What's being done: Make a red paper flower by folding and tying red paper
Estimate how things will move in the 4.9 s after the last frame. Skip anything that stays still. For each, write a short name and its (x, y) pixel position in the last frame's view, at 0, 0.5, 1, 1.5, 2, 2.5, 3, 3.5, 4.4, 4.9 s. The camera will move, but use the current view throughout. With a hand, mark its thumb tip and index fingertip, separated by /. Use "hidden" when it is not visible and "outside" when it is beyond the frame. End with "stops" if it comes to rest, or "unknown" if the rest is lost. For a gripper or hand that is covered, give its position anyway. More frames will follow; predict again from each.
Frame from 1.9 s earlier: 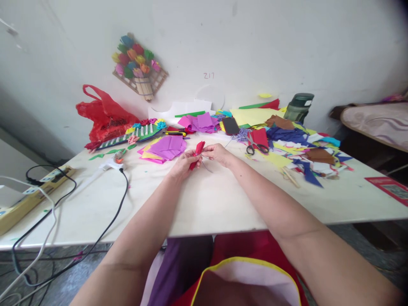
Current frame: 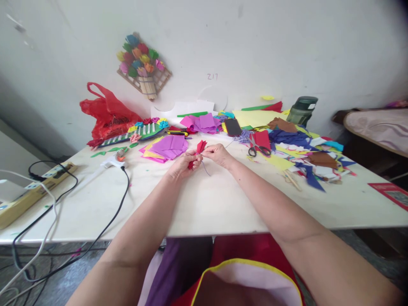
folded red paper: (197, 155) (197, 156) (196, 156) (193, 154) (192, 155) (209, 163) (206, 154) (199, 152) stops
thin purple string: (203, 162) (204, 162) (202, 161) (202, 160) (201, 160) (210, 152) (213, 162) (206, 159) stops
left hand: (200, 158)/(203, 151) (201, 160)/(203, 155) (200, 159)/(201, 155) (198, 157)/(197, 152) (199, 159)/(194, 155) (204, 166)/(208, 165) (211, 159)/(209, 156) (202, 154)/(201, 151) (203, 155)/(204, 153) (200, 151)/(201, 152)
right hand: (202, 154)/(204, 158) (202, 155)/(206, 161) (202, 155)/(202, 160) (205, 152)/(206, 151) (198, 151)/(197, 152) (209, 136)/(207, 139) (215, 140)/(214, 139) (206, 150)/(203, 145) (204, 152)/(203, 150) (200, 151)/(200, 154)

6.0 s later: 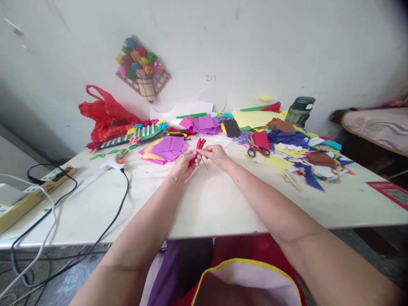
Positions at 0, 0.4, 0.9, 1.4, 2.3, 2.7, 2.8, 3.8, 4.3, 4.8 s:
folded red paper: (197, 152) (197, 152) (199, 153) (195, 153) (196, 153) (198, 154) (197, 154) (201, 162) (205, 163) (208, 166)
thin purple string: (203, 159) (203, 159) (205, 161) (202, 158) (203, 154) (206, 153) (205, 153) (207, 150) (206, 152) (210, 154)
left hand: (198, 153)/(199, 153) (197, 152)/(200, 151) (198, 153)/(200, 153) (195, 152)/(198, 150) (195, 151)/(197, 151) (197, 152)/(200, 151) (197, 152)/(199, 150) (205, 155)/(204, 150) (209, 159)/(208, 156) (214, 163)/(213, 163)
right hand: (198, 150)/(205, 157) (197, 149)/(206, 156) (200, 150)/(203, 156) (209, 154)/(205, 152) (207, 158)/(203, 156) (209, 156)/(207, 155) (208, 155)/(206, 154) (204, 148)/(203, 150) (203, 151)/(203, 152) (205, 147)/(206, 151)

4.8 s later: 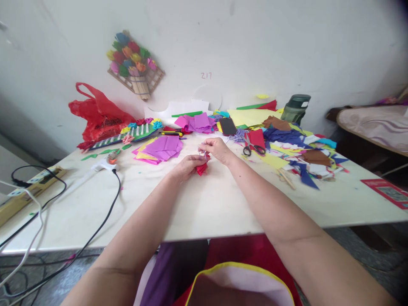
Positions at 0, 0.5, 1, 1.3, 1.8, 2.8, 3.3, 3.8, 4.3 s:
folded red paper: (202, 166) (192, 159) (193, 157) (195, 155) (197, 154) (201, 159) (199, 158) stops
thin purple string: (205, 153) (207, 146) (207, 154) (201, 151) (198, 149) (198, 154) stops
left hand: (208, 162)/(208, 162) (197, 151)/(197, 152) (196, 149)/(196, 150) (196, 148)/(197, 149) (197, 149)/(198, 149) (200, 153)/(198, 156) (199, 150)/(196, 157) stops
right hand: (199, 146)/(200, 150) (215, 143)/(219, 149) (214, 145)/(209, 147) (202, 155)/(199, 157) (200, 154)/(198, 157) (199, 161)/(199, 162) (199, 161)/(198, 163) (200, 163)/(199, 163) (198, 159)/(196, 160)

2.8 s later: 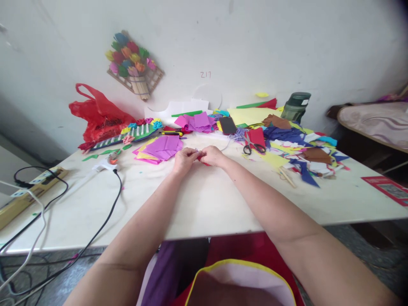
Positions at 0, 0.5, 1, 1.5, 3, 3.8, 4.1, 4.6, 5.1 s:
folded red paper: (201, 158) (199, 157) (199, 159) (196, 158) (194, 164) stops
left hand: (200, 153)/(198, 155) (199, 150)/(196, 156) (198, 149)/(195, 155) (197, 148)/(196, 153) (195, 146)/(196, 149) (189, 142)/(189, 147) (192, 143)/(190, 148) (191, 151)/(193, 151) (194, 156)/(196, 156)
right hand: (200, 160)/(199, 162) (199, 160)/(198, 162) (201, 163)/(199, 163) (199, 159)/(196, 159) (196, 153)/(196, 154) (194, 154)/(192, 154) (191, 157)/(189, 157) (193, 154)/(194, 156) (195, 152)/(196, 153)

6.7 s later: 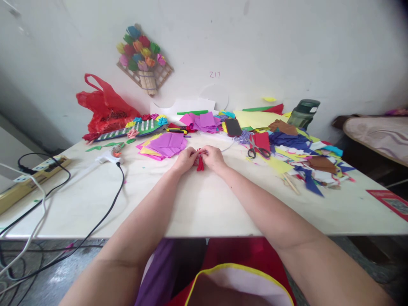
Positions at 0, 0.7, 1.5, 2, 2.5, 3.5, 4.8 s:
thin purple string: (200, 151) (199, 152) (200, 154) (201, 155) (205, 154) (206, 155) (206, 158)
right hand: (203, 155)/(198, 153) (204, 156)/(201, 157) (202, 159)/(202, 160) (206, 157)/(200, 158) (209, 150)/(206, 152) (211, 162)/(212, 164) (206, 157)/(206, 154)

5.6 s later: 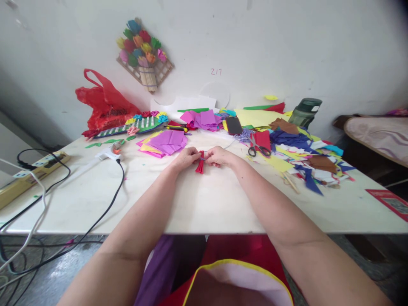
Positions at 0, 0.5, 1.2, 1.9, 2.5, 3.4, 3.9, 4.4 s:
left hand: (202, 155)/(198, 157) (202, 157)/(199, 158) (199, 161)/(199, 159) (197, 158)/(198, 157) (202, 155)/(196, 158) (200, 152)/(192, 160) (200, 147)/(195, 153) (192, 140)/(193, 150)
right hand: (206, 164)/(206, 162) (205, 164)/(206, 163) (205, 165)/(205, 164) (204, 164)/(205, 165) (204, 165)/(204, 165) (205, 160)/(206, 161) (203, 158)/(209, 157) (205, 158)/(213, 156)

